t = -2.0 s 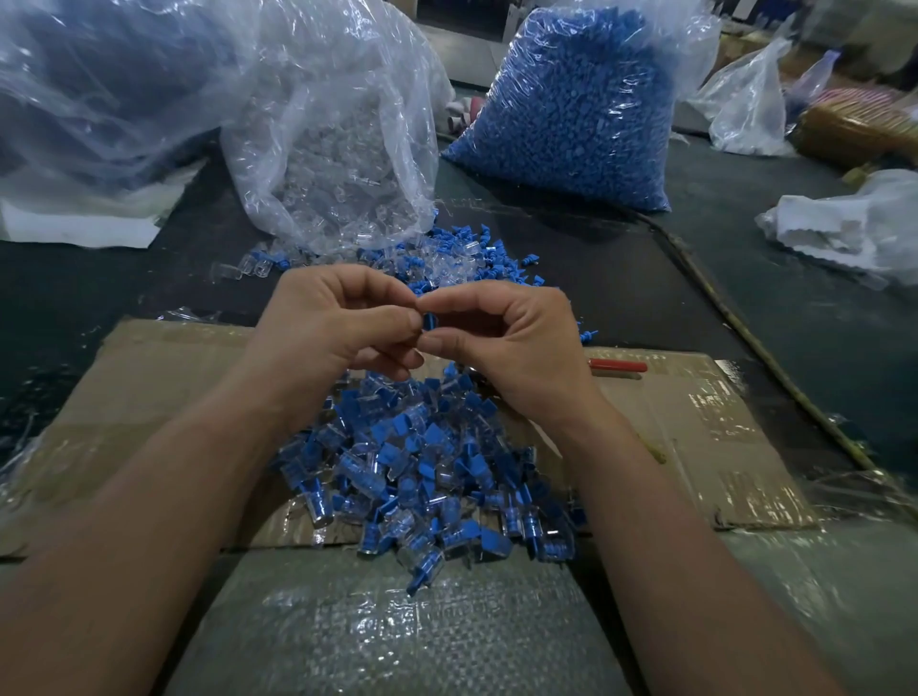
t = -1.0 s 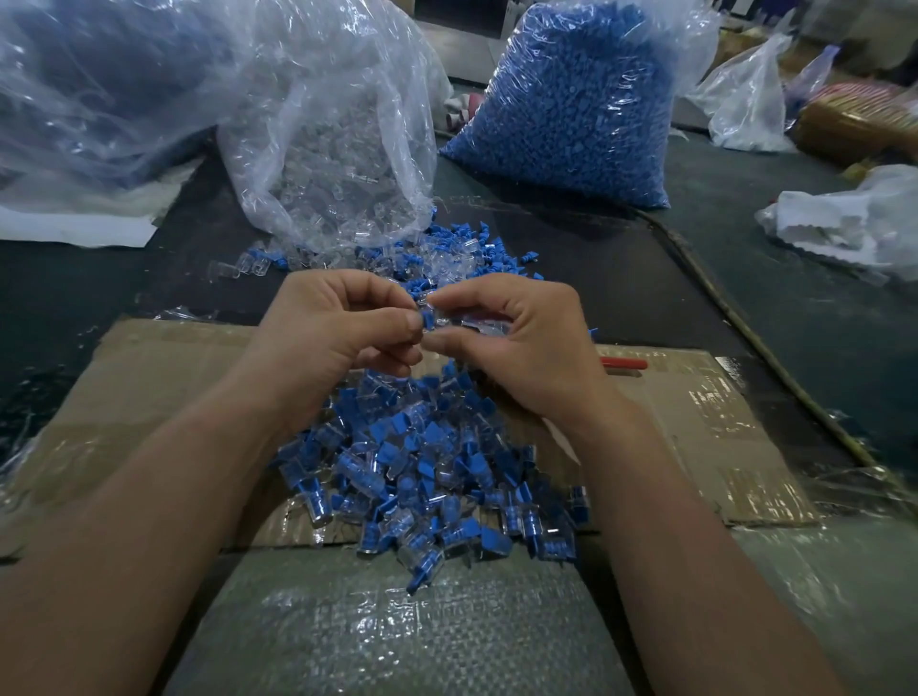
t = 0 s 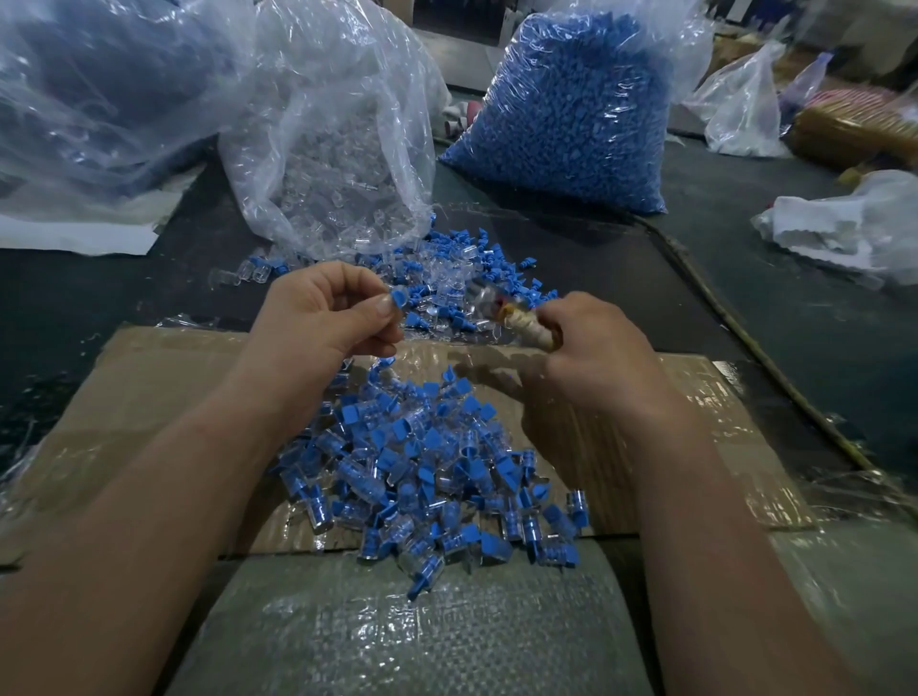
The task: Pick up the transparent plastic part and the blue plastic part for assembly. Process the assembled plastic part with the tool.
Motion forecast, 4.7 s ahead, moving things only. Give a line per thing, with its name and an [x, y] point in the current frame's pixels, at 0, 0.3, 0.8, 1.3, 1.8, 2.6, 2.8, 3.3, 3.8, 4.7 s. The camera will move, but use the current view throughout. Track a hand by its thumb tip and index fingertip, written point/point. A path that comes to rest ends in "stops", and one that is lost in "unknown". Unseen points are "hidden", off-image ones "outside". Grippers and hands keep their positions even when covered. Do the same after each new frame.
metal pliers with wrapped handle: [526, 324] [495, 299] [468, 322] [471, 325] [468, 326] [499, 339] [508, 357] [518, 369] [486, 384] [486, 384]
assembled blue and clear plastic part: [399, 297] [396, 288] [396, 285] [401, 288] [398, 288] [413, 304] [450, 378] hidden hidden hidden
small clear plastic part: hidden hidden hidden hidden hidden hidden hidden hidden [428, 317] [422, 295]
left hand: [391, 303]/[393, 300] [389, 292]/[393, 290] [388, 286]/[392, 283] [392, 290]/[397, 287] [389, 291]/[393, 288] [399, 309]/[410, 300] [446, 372]/[455, 356] [427, 324]/[424, 322] [428, 327]/[453, 297] [427, 316]/[422, 287]
right hand: [536, 348]/[532, 345] [500, 335]/[489, 306] [467, 361]/[469, 325] [469, 354]/[470, 337] [469, 356]/[475, 349] [497, 370]/[489, 337] [496, 391]/[491, 336] [483, 384]/[492, 348] [505, 320]/[513, 325] [430, 319]/[431, 262]

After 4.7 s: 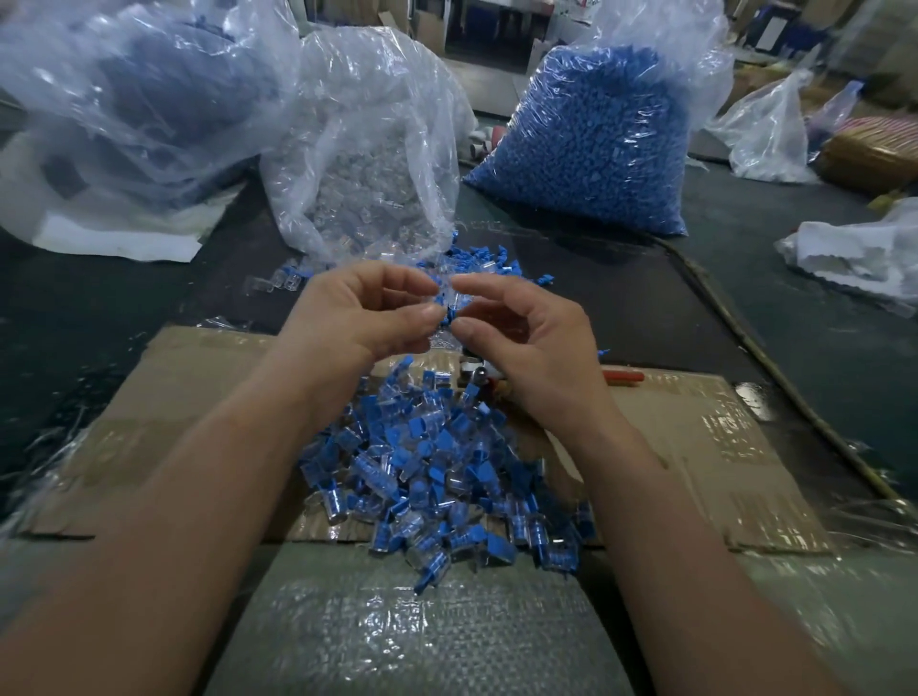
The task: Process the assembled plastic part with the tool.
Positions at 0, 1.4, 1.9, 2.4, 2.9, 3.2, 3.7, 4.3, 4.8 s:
small clear plastic part: [439, 303] [442, 331] [434, 318] [437, 315] [435, 321] [445, 336] [442, 331] [450, 325] [452, 329]
small blue plastic part: [450, 311] [453, 332] [462, 314] [475, 308] [454, 318] [452, 327] [445, 326] [454, 321] [456, 326]
left hand: [443, 322]/[440, 296] [444, 334]/[441, 329] [431, 330]/[429, 306] [442, 345]/[438, 304] [431, 323]/[429, 313] [444, 333]/[443, 324] [446, 336]/[448, 322] [442, 336]/[447, 319] [447, 341]/[451, 328]
right hand: [446, 326]/[449, 272] [425, 347]/[441, 331] [454, 321]/[458, 306] [470, 308]/[469, 298] [451, 322]/[456, 302] [452, 323]/[462, 315] [436, 337]/[436, 302] [445, 334]/[447, 279] [451, 330]/[446, 300]

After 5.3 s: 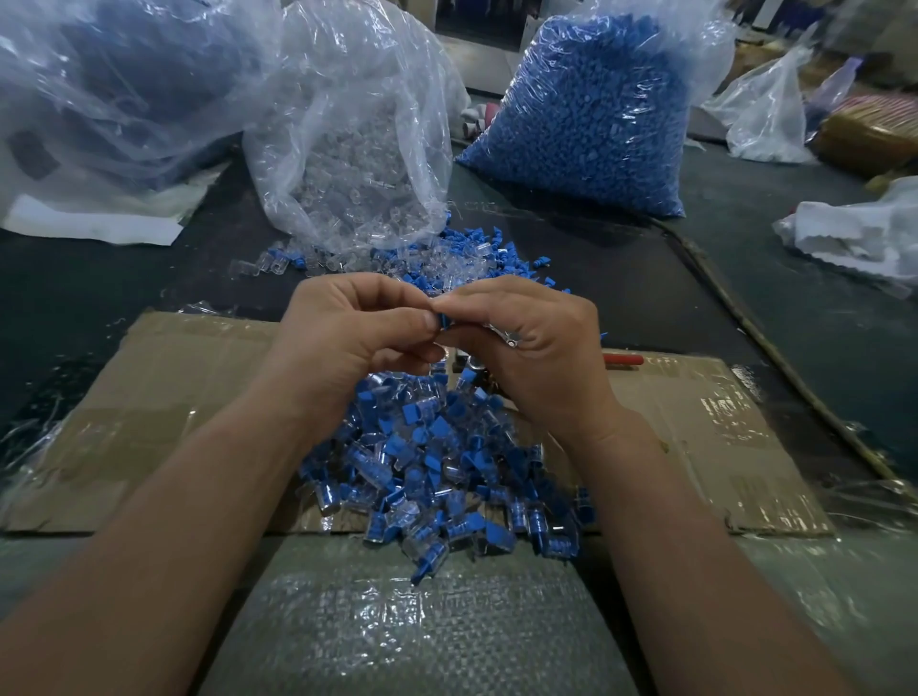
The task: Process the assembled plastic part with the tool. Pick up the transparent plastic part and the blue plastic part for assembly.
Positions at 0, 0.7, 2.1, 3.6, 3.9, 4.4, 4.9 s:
metal pliers with wrapped handle: [480, 370] [519, 369] [476, 314] [510, 353] [521, 360] [540, 370] [541, 374]
small clear plastic part: [440, 320] [424, 305] [412, 286] [464, 338] hidden hidden hidden
small blue plastic part: [443, 320] [428, 302] [409, 280] [465, 334] hidden hidden hidden
left hand: [442, 329]/[436, 318] [429, 312]/[421, 302] [406, 285]/[405, 275] [454, 336]/[456, 320] [480, 406]/[491, 376] [446, 323]/[446, 310] [438, 318]/[439, 305]
right hand: [437, 324]/[436, 286] [521, 402]/[519, 338] [486, 355]/[479, 317] [519, 383]/[498, 337] [523, 397]/[502, 340] [534, 408]/[523, 353] [538, 411]/[538, 354]

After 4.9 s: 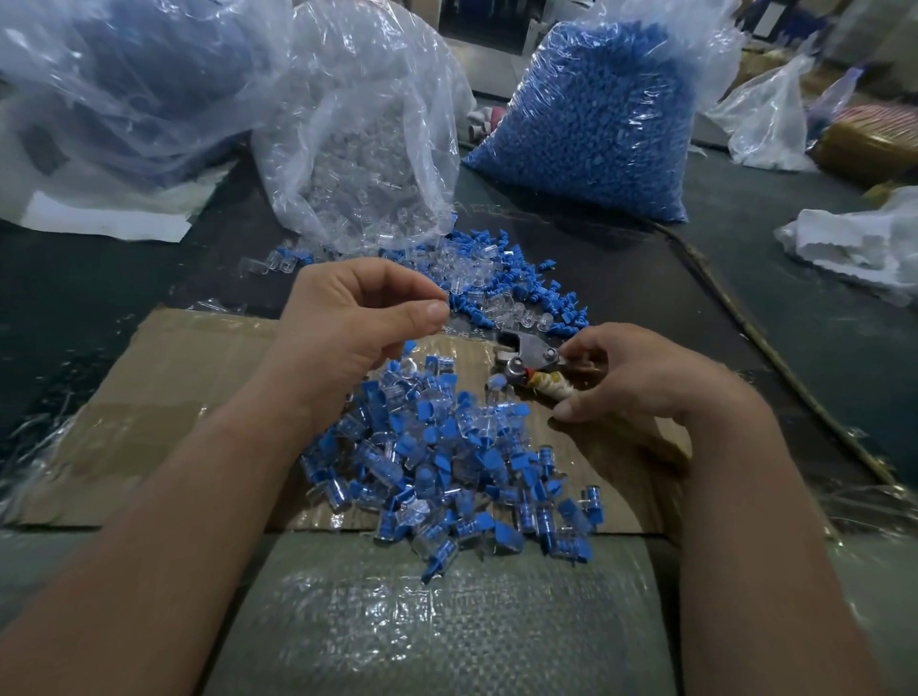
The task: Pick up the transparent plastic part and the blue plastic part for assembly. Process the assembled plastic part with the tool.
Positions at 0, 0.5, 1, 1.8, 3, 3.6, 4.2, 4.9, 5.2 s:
metal pliers with wrapped handle: [554, 376] [623, 377] stops
small blue plastic part: hidden hidden hidden [490, 296] [467, 277] [444, 288] [440, 298] stops
left hand: [455, 318]/[454, 306] [426, 289]/[426, 289] [420, 287]/[419, 289] [431, 306]/[435, 305] [449, 325]/[440, 291] [422, 301]/[425, 284] [427, 303]/[442, 292] [435, 305]/[438, 297] [432, 300]/[433, 296]
right hand: [545, 413]/[545, 356] [489, 297]/[491, 302] [478, 320]/[478, 314] [478, 295]/[485, 291] [461, 296]/[456, 260] [446, 293]/[455, 286] [426, 307]/[444, 314] [425, 321]/[448, 306] [421, 319]/[429, 288]

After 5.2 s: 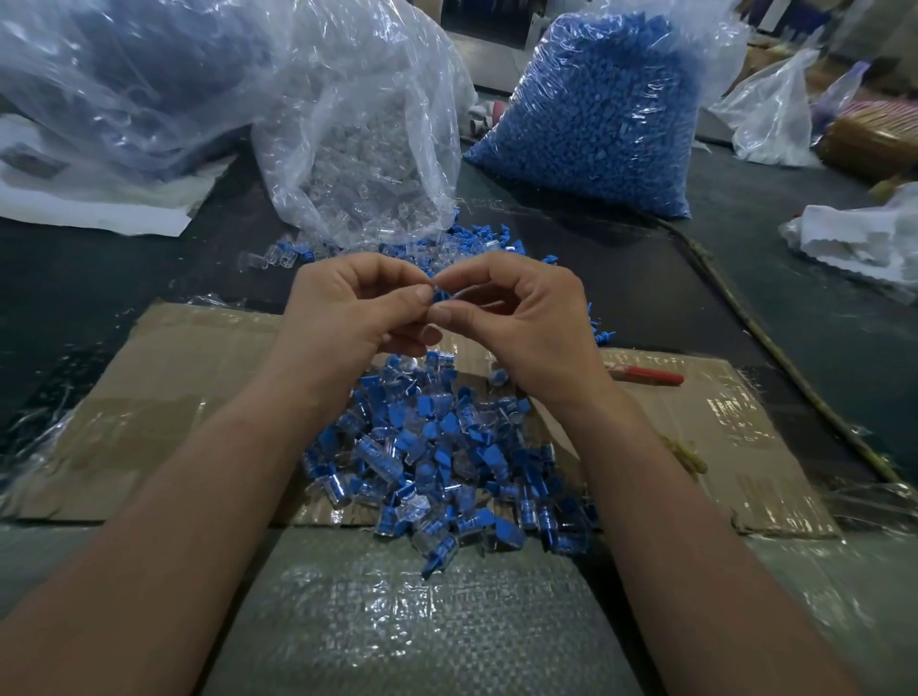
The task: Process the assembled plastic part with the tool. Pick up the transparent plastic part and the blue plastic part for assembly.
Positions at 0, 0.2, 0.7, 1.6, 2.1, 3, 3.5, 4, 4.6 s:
metal pliers with wrapped handle: [624, 373] [624, 373] [624, 373] [556, 369] [549, 357] [494, 280] [471, 296] [471, 299] [518, 327]
small clear plastic part: [436, 299] [438, 300] [440, 301] [416, 291] [415, 290] [405, 266] [398, 259] [395, 261] [447, 310]
small blue plastic part: [440, 294] [443, 297] [446, 299] [420, 287] [418, 286] [402, 261] [394, 255] [391, 255] [451, 306]
left hand: [432, 294]/[432, 291] [425, 295]/[433, 290] [431, 301]/[438, 295] [412, 293]/[415, 287] [409, 291]/[412, 285] [399, 270]/[401, 262] [399, 259]/[395, 251] [394, 260]/[394, 255] [438, 302]/[444, 289]
right hand: [420, 314]/[429, 282] [428, 318]/[429, 270] [438, 313]/[437, 278] [547, 402]/[549, 352] [540, 407]/[546, 338] [503, 320]/[499, 289] [480, 345]/[479, 308] [481, 345]/[489, 330] [522, 363]/[518, 325]

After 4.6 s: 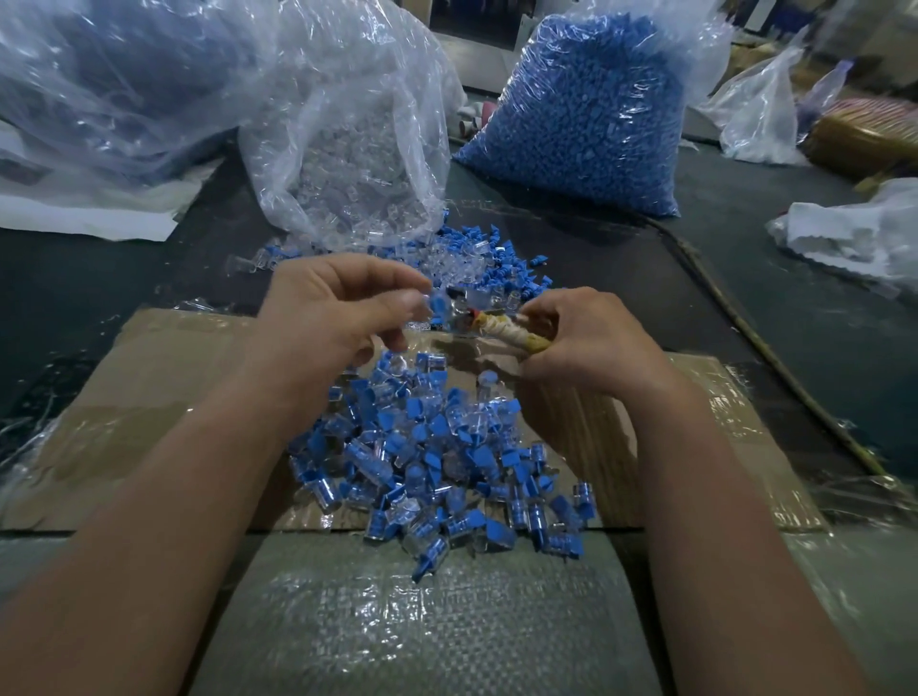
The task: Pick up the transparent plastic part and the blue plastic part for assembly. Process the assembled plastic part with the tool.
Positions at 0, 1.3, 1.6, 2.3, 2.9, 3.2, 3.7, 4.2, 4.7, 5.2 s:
metal pliers with wrapped handle: [508, 327] [534, 368] stops
small blue plastic part: hidden hidden hidden hidden hidden hidden [446, 275] [466, 266] [462, 274] [448, 283]
left hand: [426, 304]/[432, 291] [426, 302]/[430, 272] [412, 291]/[425, 281] [416, 316]/[437, 295] [419, 322]/[407, 327] [433, 272]/[435, 261] [416, 285]/[436, 269] [424, 278]/[428, 275] [421, 282]/[426, 266] [438, 288]/[446, 268]
right hand: [513, 363]/[508, 325] [519, 347]/[532, 320] [521, 344]/[533, 321] [519, 344]/[530, 324] [521, 342]/[530, 327] [516, 272]/[517, 249] [444, 288]/[424, 245] [458, 279]/[454, 259] [449, 282]/[454, 265] [431, 294]/[446, 269]

